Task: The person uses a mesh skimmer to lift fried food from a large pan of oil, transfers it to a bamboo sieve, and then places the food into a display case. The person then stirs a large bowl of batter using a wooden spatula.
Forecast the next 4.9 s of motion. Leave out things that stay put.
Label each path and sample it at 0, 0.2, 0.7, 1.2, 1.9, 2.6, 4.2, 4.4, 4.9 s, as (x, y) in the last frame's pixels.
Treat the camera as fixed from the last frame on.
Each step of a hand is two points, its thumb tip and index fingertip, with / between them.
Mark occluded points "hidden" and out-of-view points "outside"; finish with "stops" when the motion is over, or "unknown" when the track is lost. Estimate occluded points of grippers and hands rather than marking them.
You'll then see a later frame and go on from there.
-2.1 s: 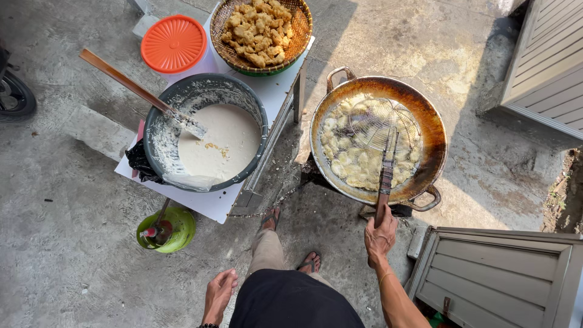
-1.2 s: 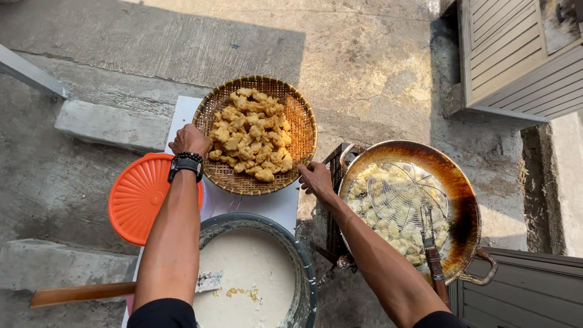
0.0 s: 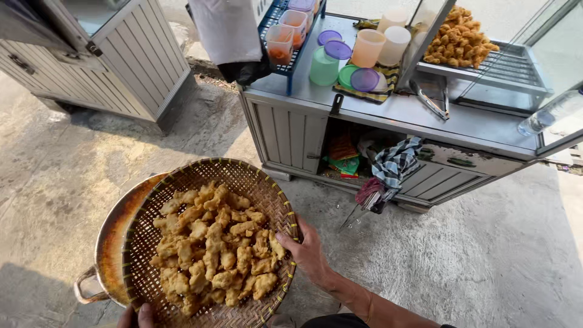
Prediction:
round woven bamboo sieve: (211, 246) (265, 224) (443, 175) (564, 126) hidden hidden (421, 242) (348, 229) (327, 241)
batch of golden fried pieces: (216, 248) (271, 220) (493, 182) outside outside outside outside outside hidden
left hand: (145, 306)/(138, 303) (201, 260)/(192, 255) (419, 193)/(384, 154) (541, 132)/(513, 118) (476, 147)/(463, 154) (513, 159)/(505, 162) (338, 237)/(346, 228) (277, 238)/(282, 220) (216, 243)/(217, 251)
right hand: (278, 234)/(279, 220) (340, 225)/(347, 202) (508, 220)/(526, 196) (558, 149)/outside (517, 164)/(530, 164) outside (376, 310)/(401, 312) (349, 316)/outside (300, 318)/(318, 303)

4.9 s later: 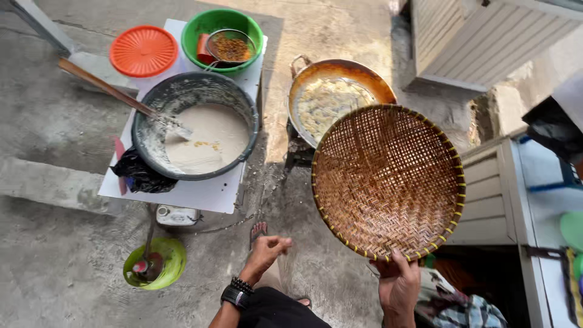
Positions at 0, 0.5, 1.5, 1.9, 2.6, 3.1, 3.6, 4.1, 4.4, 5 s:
round woven bamboo sieve: (388, 182) (319, 113) outside stops
wire mesh skimmer with wooden handle: (296, 111) (296, 111) (267, 202) (173, 235) (90, 292) (27, 314) (98, 261) (88, 279) (99, 266) (116, 233)
batch of pale battered pieces: (330, 105) (330, 105) (330, 105) (330, 105) (203, 187) (185, 197) (179, 204) (170, 209) (164, 213) (175, 211)
right hand: (396, 252)/(401, 236) (333, 150)/(333, 150) (333, 235)/(349, 225) (288, 251)/(292, 239) (244, 273)/(246, 276) (230, 277)/(226, 274) (251, 254)/(255, 248) (238, 262)/(237, 261) (247, 272)/(249, 263) (256, 232)/(255, 219)

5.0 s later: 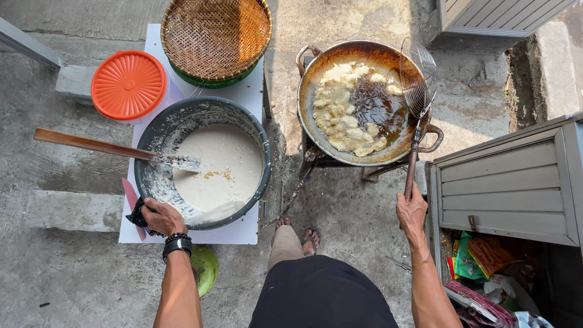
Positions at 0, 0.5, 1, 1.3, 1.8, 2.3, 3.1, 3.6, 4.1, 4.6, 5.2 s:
wire mesh skimmer with wooden handle: (417, 135) (363, 142) (366, 164) (408, 146) (367, 158) (364, 151) (366, 155) (397, 147) (373, 143) (411, 141) (354, 150)
batch of pale battered pieces: (346, 109) (342, 107) (357, 125) (355, 122) (350, 119) (339, 109) (343, 112) (356, 109) (346, 105) (356, 118) (342, 104)
right hand: (399, 194)/(406, 182) (366, 204)/(367, 196) (376, 239)/(384, 218) (396, 219)/(410, 201) (359, 207)/(360, 205) (362, 220)/(373, 200) (368, 218)/(371, 202) (382, 195)/(385, 188) (374, 207)/(383, 186) (396, 214)/(412, 194) (352, 203)/(353, 192)

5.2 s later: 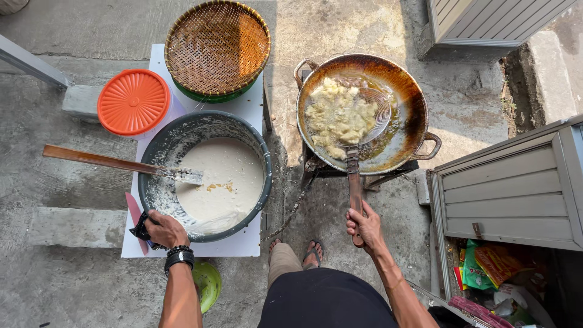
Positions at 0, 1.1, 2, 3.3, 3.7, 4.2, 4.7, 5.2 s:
wire mesh skimmer with wooden handle: (353, 159) (354, 165) (413, 143) (415, 158) (360, 164) (361, 157) (397, 149) (364, 147)
batch of pale battered pieces: (339, 115) (337, 116) (355, 115) (351, 122) (345, 120) (337, 119) (342, 120) (342, 116)
right hand: (352, 212)/(353, 200) (360, 236)/(368, 214) (393, 203)/(404, 186) (397, 218)/(412, 201) (357, 217)/(359, 204) (362, 232)/(372, 211) (384, 221)/(398, 200) (365, 198)/(369, 182)

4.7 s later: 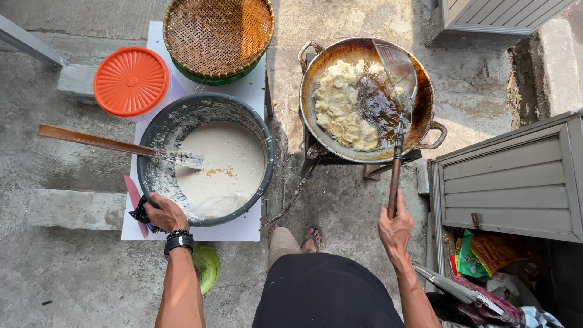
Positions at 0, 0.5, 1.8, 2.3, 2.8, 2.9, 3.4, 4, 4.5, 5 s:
wire mesh skimmer with wooden handle: (400, 137) (366, 134) (369, 157) (368, 140) (406, 147) (411, 152) (363, 136) (373, 146) (378, 152) (370, 136)
right hand: (384, 209)/(399, 189) (366, 186)/(371, 170) (364, 207)/(366, 194) (368, 210)/(378, 188) (385, 219)/(401, 199) (385, 218)/(398, 202) (363, 195)/(371, 176) (376, 223)/(389, 203) (367, 198)/(370, 189) (368, 205)/(379, 184)

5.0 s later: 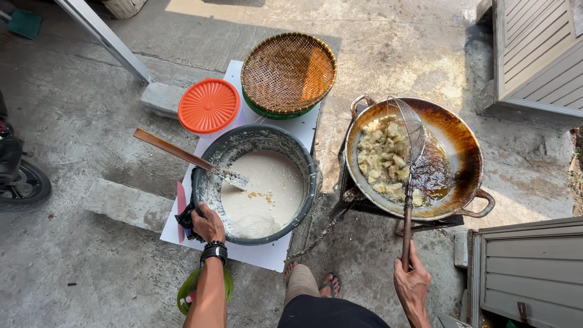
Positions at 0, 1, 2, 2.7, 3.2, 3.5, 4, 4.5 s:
wire mesh skimmer with wooden handle: (409, 190) (406, 196) (451, 201) (405, 191) (407, 196) (451, 199) (403, 193) (403, 198)
right hand: (397, 260)/(413, 240) (399, 247)/(401, 237) (425, 273)/(444, 257) (391, 248)/(399, 234) (398, 276)/(414, 256) (424, 275)/(442, 259) (390, 246)/(398, 232) (397, 274)/(412, 255)

